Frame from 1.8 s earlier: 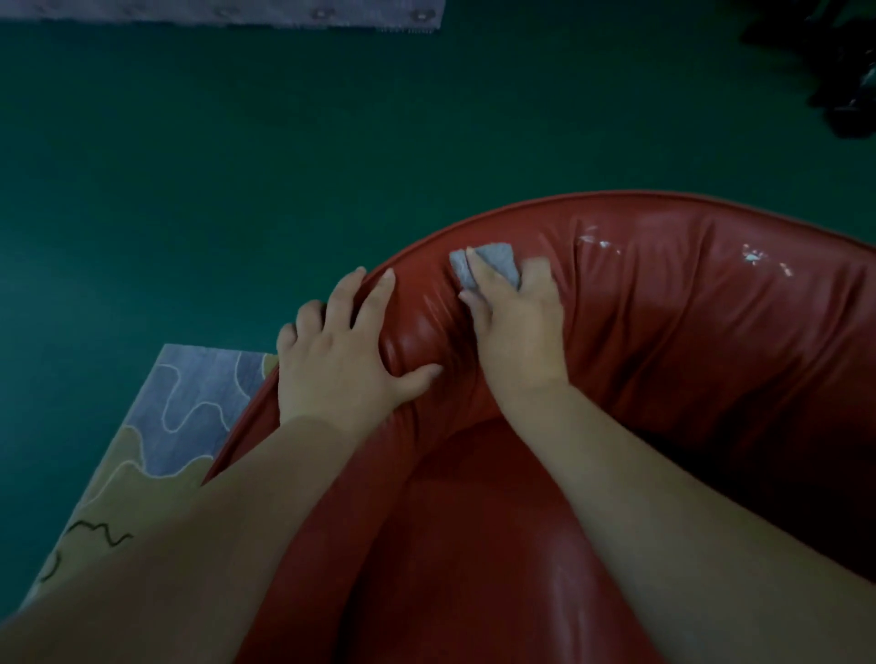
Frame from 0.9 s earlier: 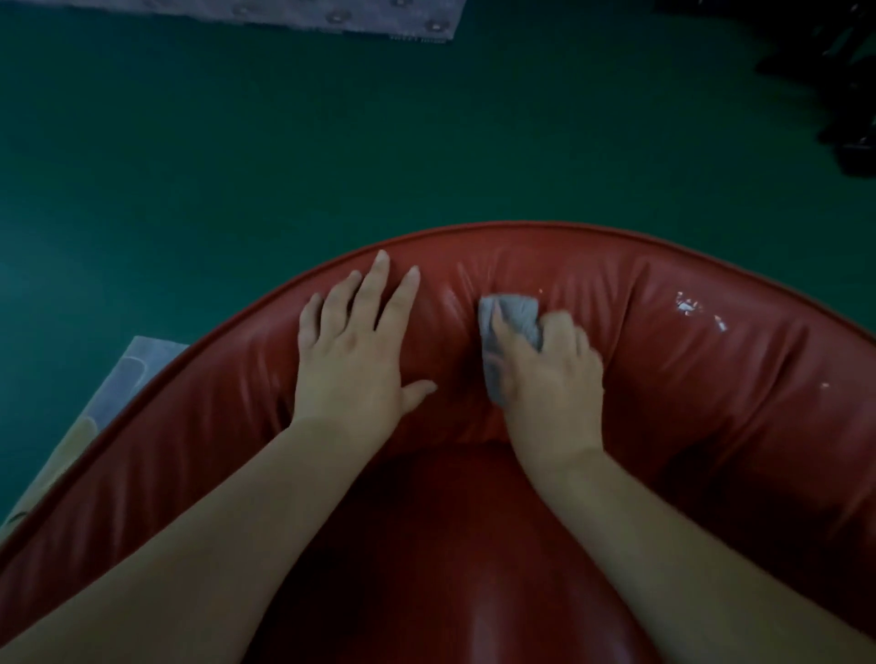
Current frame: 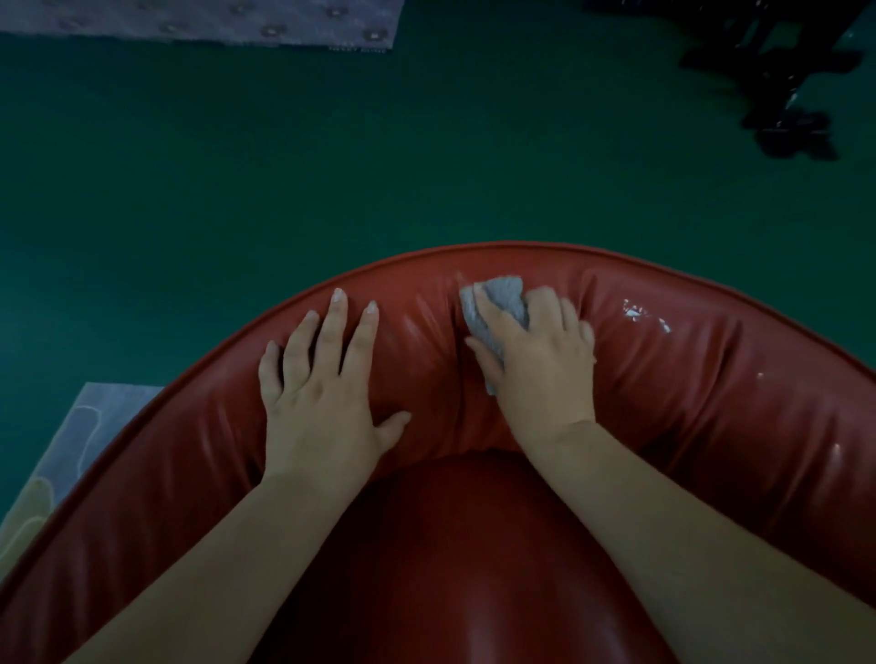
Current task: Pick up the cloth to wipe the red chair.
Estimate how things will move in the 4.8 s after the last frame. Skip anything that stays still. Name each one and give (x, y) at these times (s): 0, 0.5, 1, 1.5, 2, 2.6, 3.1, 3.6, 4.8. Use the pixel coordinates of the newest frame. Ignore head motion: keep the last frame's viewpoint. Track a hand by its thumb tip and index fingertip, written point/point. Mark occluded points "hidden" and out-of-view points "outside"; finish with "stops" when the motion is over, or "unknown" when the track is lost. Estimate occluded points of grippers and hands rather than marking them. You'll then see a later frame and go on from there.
small gray cloth: (494, 309) (570, 371) (629, 408) (625, 406) (605, 357) (660, 482) (565, 517) (543, 496) (751, 369)
left hand: (403, 423)/(364, 310) (498, 374)/(466, 270) (572, 396)/(565, 283) (571, 404)/(566, 287) (529, 403)/(543, 285) (536, 397)/(542, 287) (507, 508)/(516, 438) (478, 554)/(470, 493) (673, 419)/(695, 321)
right hand: (474, 346)/(486, 292) (569, 399)/(559, 359) (622, 430)/(620, 394) (619, 426)/(615, 390) (601, 377)/(597, 346) (634, 490)/(649, 448) (561, 515)/(567, 486) (543, 510)/(553, 482) (744, 406)/(748, 359)

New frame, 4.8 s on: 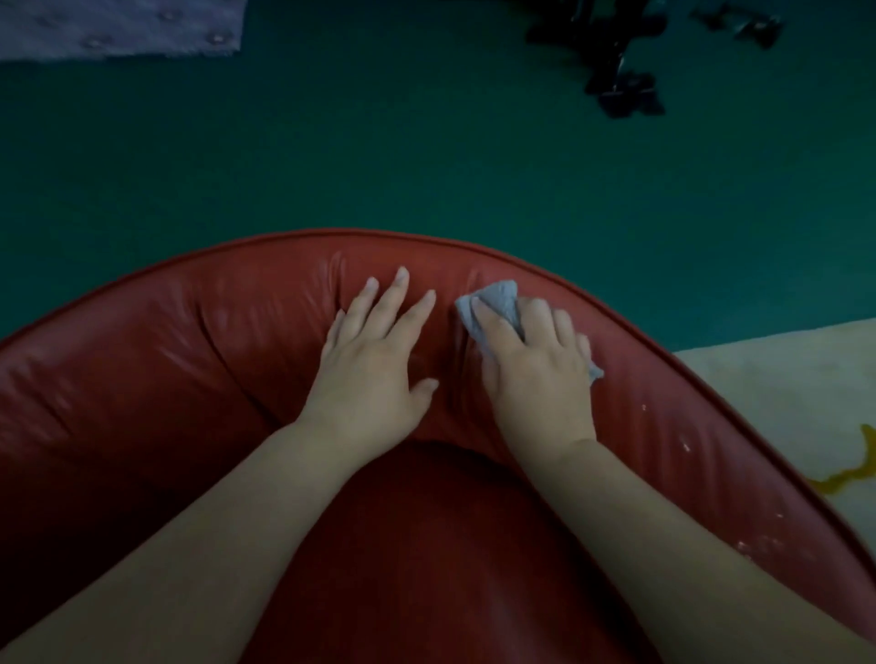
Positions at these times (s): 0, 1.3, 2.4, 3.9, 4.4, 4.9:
small gray cloth: (491, 315) (475, 512) (594, 383) (546, 361) (645, 430) (719, 493)
left hand: (434, 376)/(428, 281) (472, 478)/(477, 451) (575, 405)/(579, 355) (550, 358)/(527, 328) (651, 437)/(644, 401) (714, 504)/(726, 464)
right hand: (492, 349)/(487, 306) (507, 512)/(492, 440) (624, 365)/(602, 335) (628, 366)/(604, 334) (634, 361)/(598, 335) (680, 389)/(643, 353)

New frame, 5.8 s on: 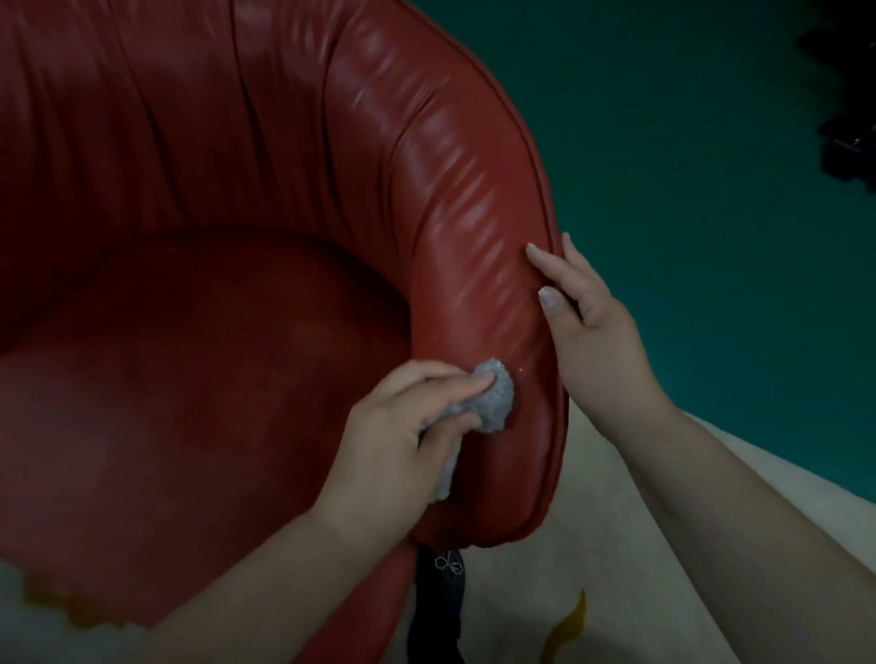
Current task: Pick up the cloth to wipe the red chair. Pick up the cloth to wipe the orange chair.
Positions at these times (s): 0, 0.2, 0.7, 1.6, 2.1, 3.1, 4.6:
small gray cloth: (479, 404) (518, 336) (506, 408) (433, 330) (413, 345) (395, 349) outside
left hand: (467, 404)/(500, 372) (508, 340)/(532, 306) (518, 427)/(514, 386) (443, 324)/(425, 298) (422, 333)/(418, 317) (400, 323)/(399, 308) outside
right hand: (543, 291)/(527, 247) (545, 292)/(527, 248) (546, 287)/(524, 247) (523, 288)/(520, 249) (523, 289)/(521, 249) (527, 285)/(524, 246) outside

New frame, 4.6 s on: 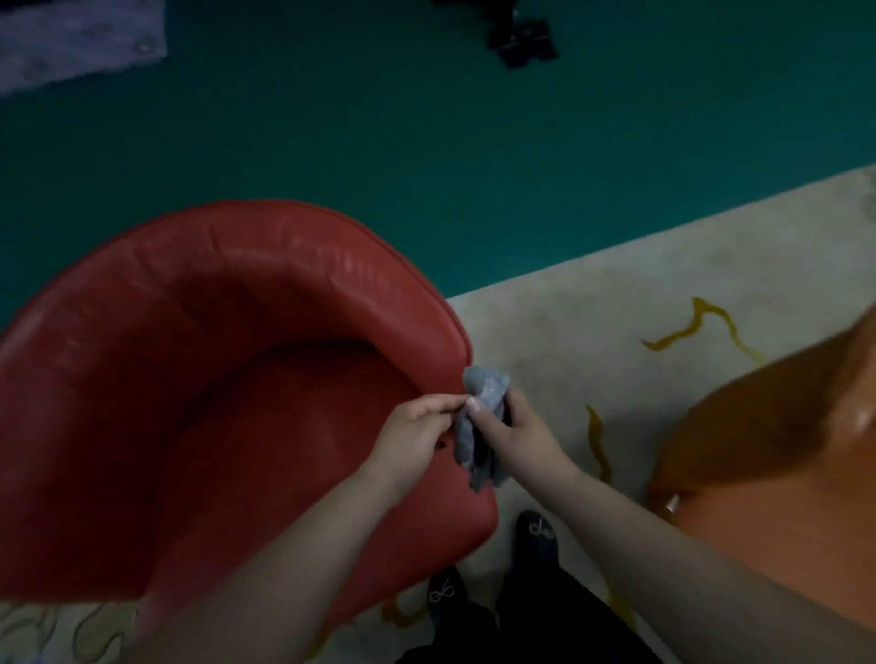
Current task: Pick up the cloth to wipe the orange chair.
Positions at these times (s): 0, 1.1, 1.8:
small gray cloth: (483, 422) outside outside
left hand: (444, 418)/(474, 397) outside outside
right hand: (469, 402)/(474, 397) outside outside

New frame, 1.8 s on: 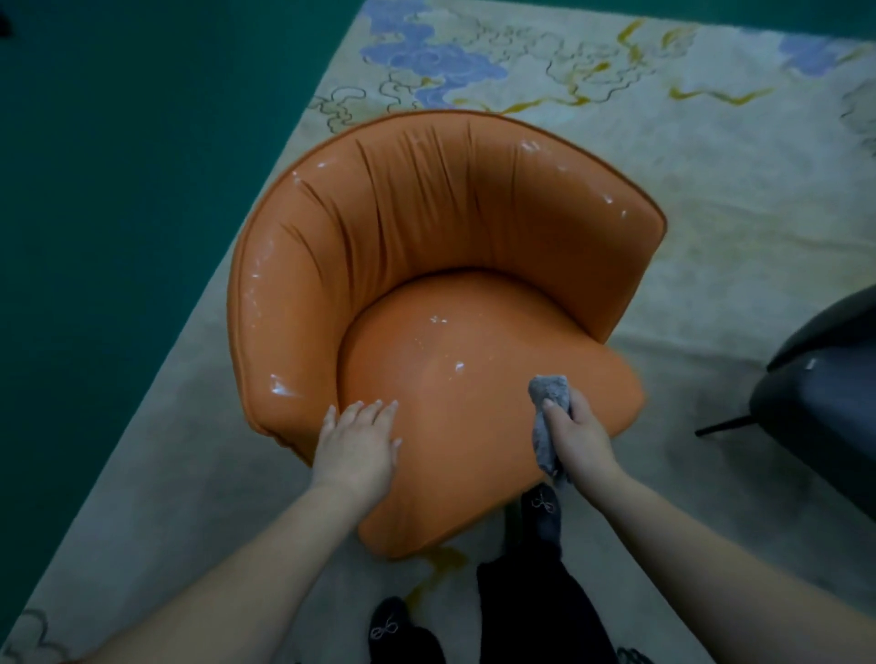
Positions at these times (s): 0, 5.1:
small gray cloth: (549, 420) (470, 352)
left hand: (397, 430)/(392, 390) (437, 387)/(422, 365)
right hand: (549, 398)/(547, 382) (474, 359)/(465, 343)

